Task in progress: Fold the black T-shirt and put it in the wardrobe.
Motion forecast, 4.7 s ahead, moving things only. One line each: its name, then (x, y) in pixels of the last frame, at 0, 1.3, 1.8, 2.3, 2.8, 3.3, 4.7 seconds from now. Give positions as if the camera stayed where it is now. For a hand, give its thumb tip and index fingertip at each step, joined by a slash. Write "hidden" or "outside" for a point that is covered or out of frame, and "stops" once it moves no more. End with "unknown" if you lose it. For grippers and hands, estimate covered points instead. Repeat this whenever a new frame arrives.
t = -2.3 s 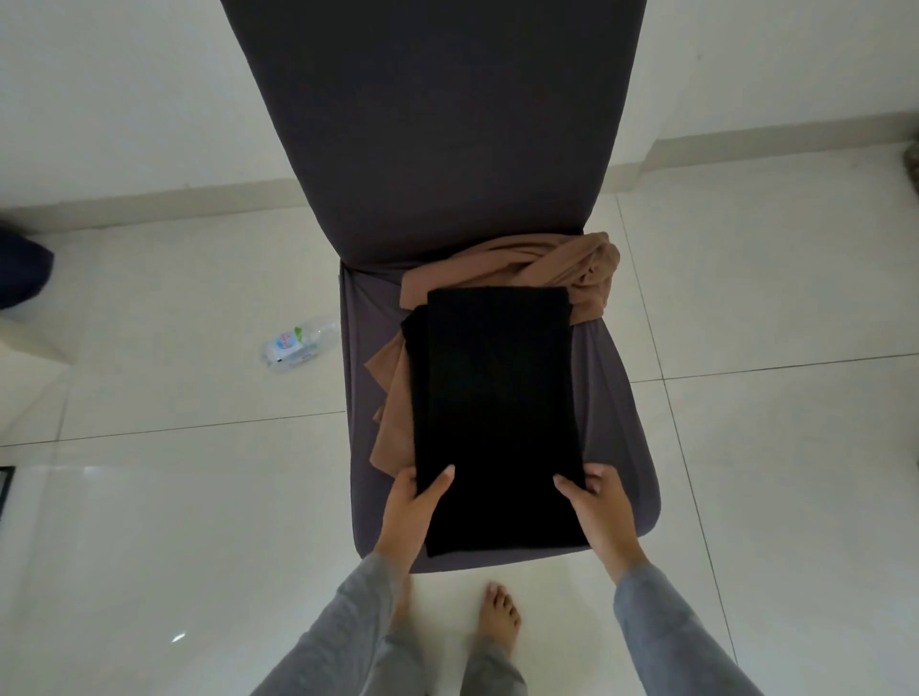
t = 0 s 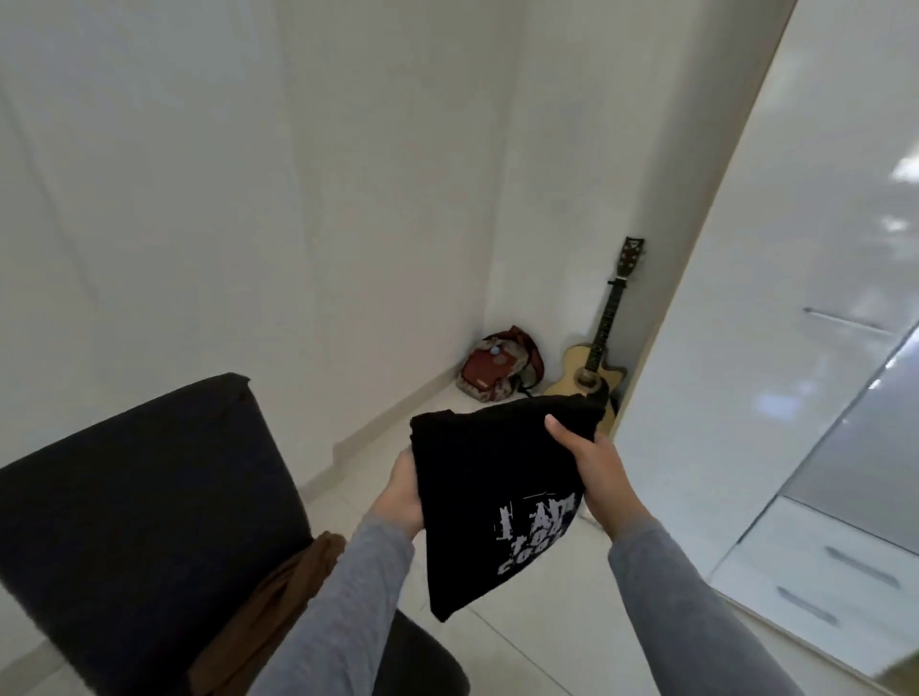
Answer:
black T-shirt with white print: (495, 488) outside outside outside outside outside outside
left hand: (436, 424)/(462, 442) outside outside outside outside outside outside
right hand: (542, 415)/(543, 416) outside outside outside outside outside outside

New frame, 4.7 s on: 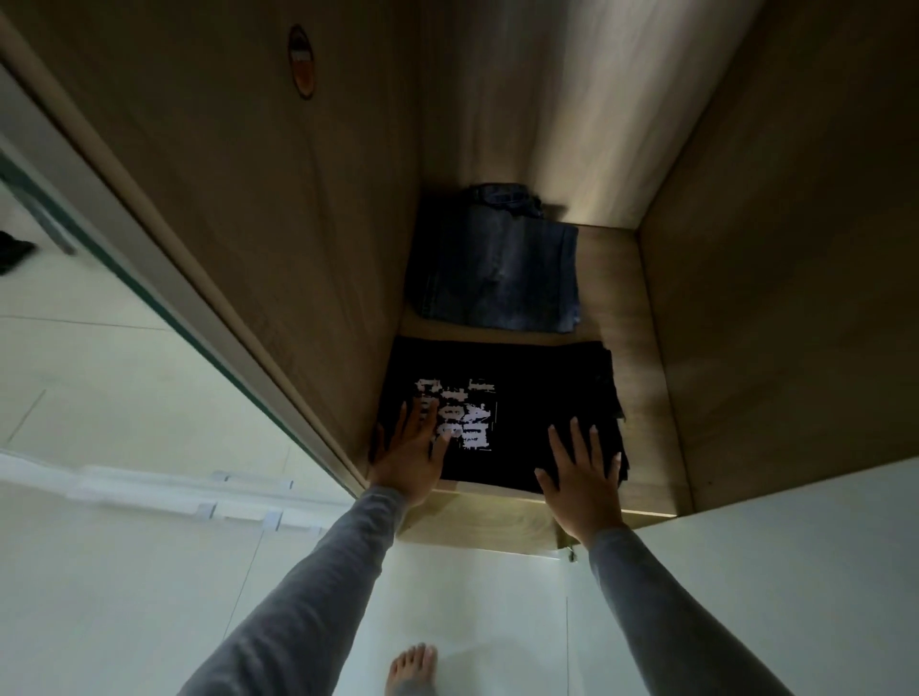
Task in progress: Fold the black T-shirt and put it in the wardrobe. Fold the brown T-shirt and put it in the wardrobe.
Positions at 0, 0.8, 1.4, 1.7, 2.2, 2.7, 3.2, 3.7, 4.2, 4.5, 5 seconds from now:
black T-shirt with white print: (503, 413) (533, 450) (533, 450) hidden hidden hidden hidden hidden hidden hidden hidden
left hand: (448, 429)/(432, 395) (467, 391)/(449, 284) unknown
right hand: (532, 458)/(551, 427) (633, 398)/(627, 341) unknown

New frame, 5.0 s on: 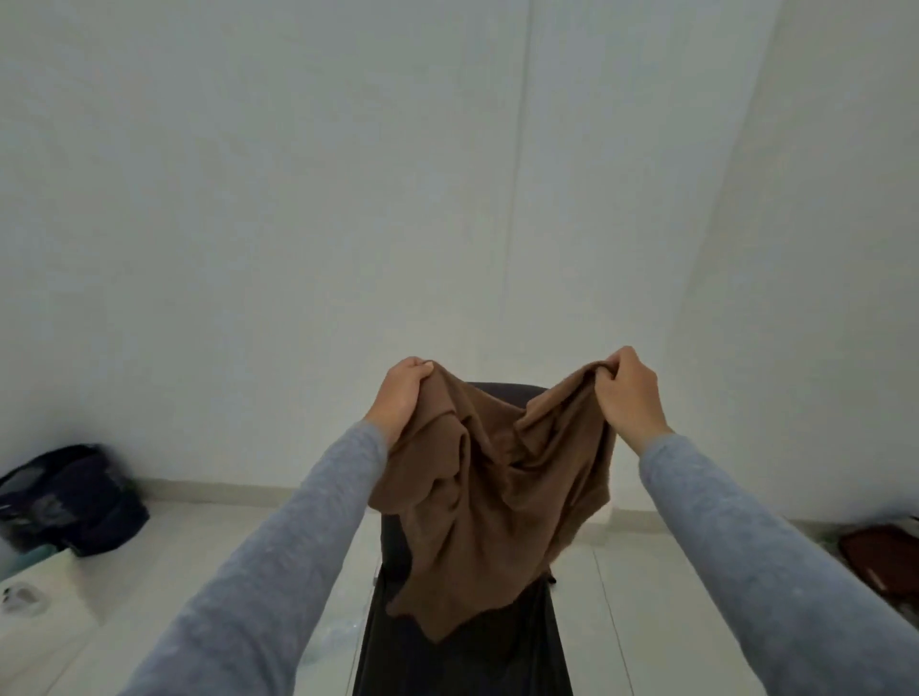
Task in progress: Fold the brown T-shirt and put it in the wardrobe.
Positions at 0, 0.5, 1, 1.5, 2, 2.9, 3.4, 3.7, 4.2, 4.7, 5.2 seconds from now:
brown T-shirt: (488, 488) (509, 458) (524, 449) (503, 413) (513, 406) (448, 512) (461, 508) (477, 491) (518, 495) (455, 516) (471, 489)
left hand: (429, 366)/(438, 378) (501, 267)/(517, 264) (507, 377)/(498, 373) (452, 350)/(466, 358) (424, 413)/(431, 420) (415, 405)/(399, 399) (465, 353)/(457, 364) (493, 467)/(480, 433) (464, 387)/(487, 381) (496, 359)/(474, 372) (425, 350)/(433, 360)
right hand: (607, 367)/(603, 369) (534, 341)/(526, 286) (542, 264)/(532, 267) (596, 251)/(582, 260) (643, 255)/(626, 256) (499, 361)/(509, 372) (481, 364)/(493, 378) (544, 324)/(538, 341) (602, 321)/(606, 342) (521, 382)/(526, 388) (475, 389)/(480, 384)

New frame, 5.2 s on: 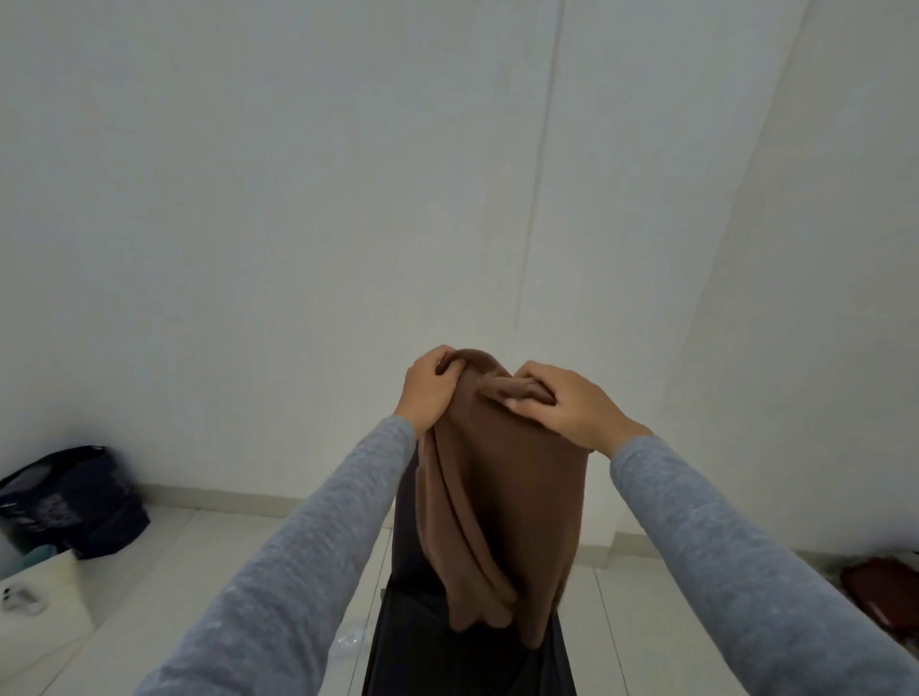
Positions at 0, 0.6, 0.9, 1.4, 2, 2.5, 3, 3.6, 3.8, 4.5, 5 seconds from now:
brown T-shirt: (503, 495) (506, 520) (498, 517) (481, 515) outside outside outside outside outside (480, 683) (478, 695)
left hand: (459, 363)/(466, 373) (449, 491)/(433, 482) (393, 451)/(387, 437) (363, 411)/(373, 410) (488, 549)/(433, 482) outside outside outside (336, 666)/(346, 667) (393, 588)/(394, 585) (400, 597)/(396, 600)
right hand: (510, 400)/(514, 396) (609, 354)/(601, 362) (615, 389)/(609, 401) (601, 428)/(593, 441) (776, 522)/(789, 535) outside outside outside outside (592, 614)/(583, 605) (576, 612)/(571, 613)

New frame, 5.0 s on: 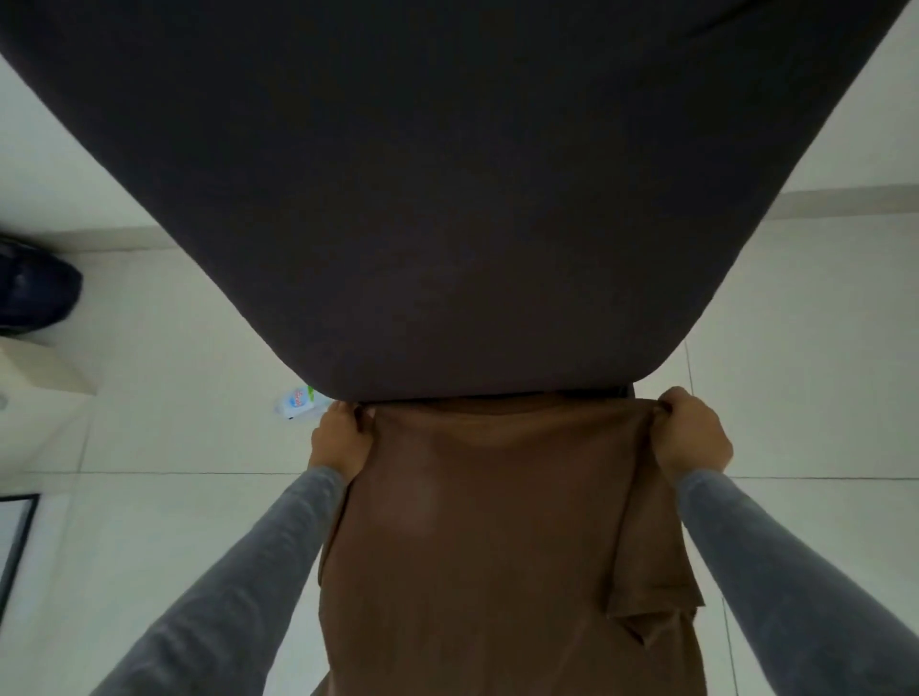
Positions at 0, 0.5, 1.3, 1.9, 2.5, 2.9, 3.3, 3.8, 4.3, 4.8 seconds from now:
brown T-shirt: (503, 552) (497, 559) (500, 579) (487, 578) (484, 567) (450, 601) (440, 627) (506, 614) (530, 587) (536, 581)
left hand: (366, 413)/(364, 410) (394, 457)/(378, 437) (407, 490)/(409, 454) (353, 455)/(350, 428) (343, 499)/(351, 462) (313, 457)/(324, 456) (311, 435)/(312, 449) (424, 413)/(418, 410) (466, 456)/(485, 429) (483, 452)/(495, 417)
right hand: (675, 411)/(662, 402) (590, 561)/(583, 525) outside outside outside/(347, 670) outside outside outside outside (440, 596)/(450, 586)

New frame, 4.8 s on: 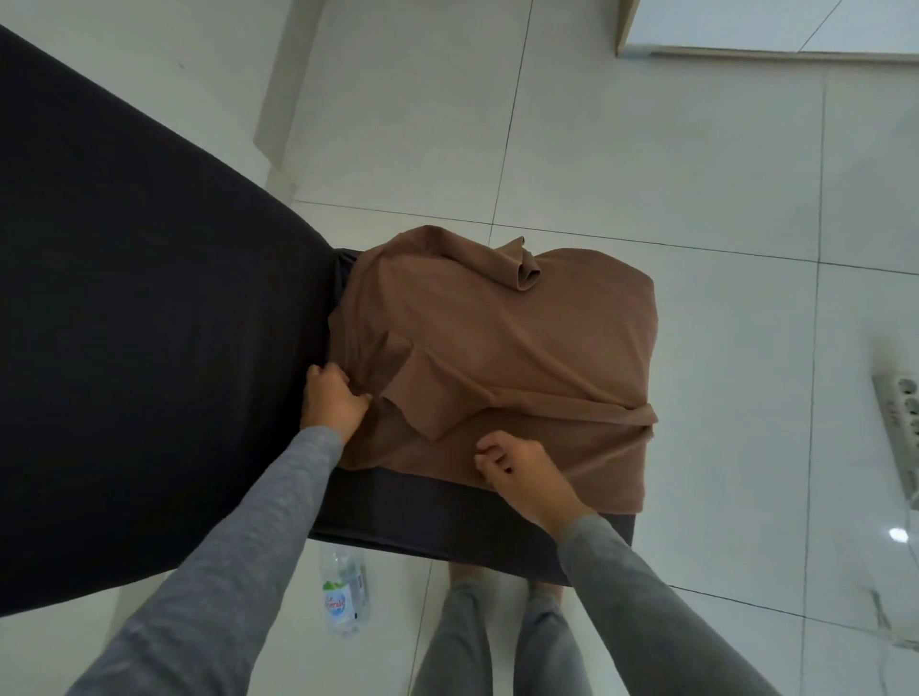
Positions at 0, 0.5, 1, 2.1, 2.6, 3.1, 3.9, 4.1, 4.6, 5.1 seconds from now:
brown T-shirt: (495, 370) (489, 357) (482, 371) (506, 369) (498, 360) (497, 377) (496, 401) (493, 405) (494, 395) (487, 381)
left hand: (370, 394)/(343, 377) (323, 382)/(328, 377) (430, 411)/(433, 398) (501, 245)/(500, 245) (470, 257)/(472, 240) (440, 263)/(445, 254) (358, 402)/(368, 365) (348, 397)/(348, 373) (378, 299)/(381, 276) (383, 322)/(393, 302)
right hand: (478, 458)/(477, 448) (464, 362)/(459, 365) (536, 434)/(542, 401) (586, 273)/(596, 251) (595, 266)/(603, 270) (682, 361)/(672, 365) (729, 449)/(720, 445) (679, 442)/(679, 426) (524, 343)/(515, 329) (493, 352)/(497, 346)

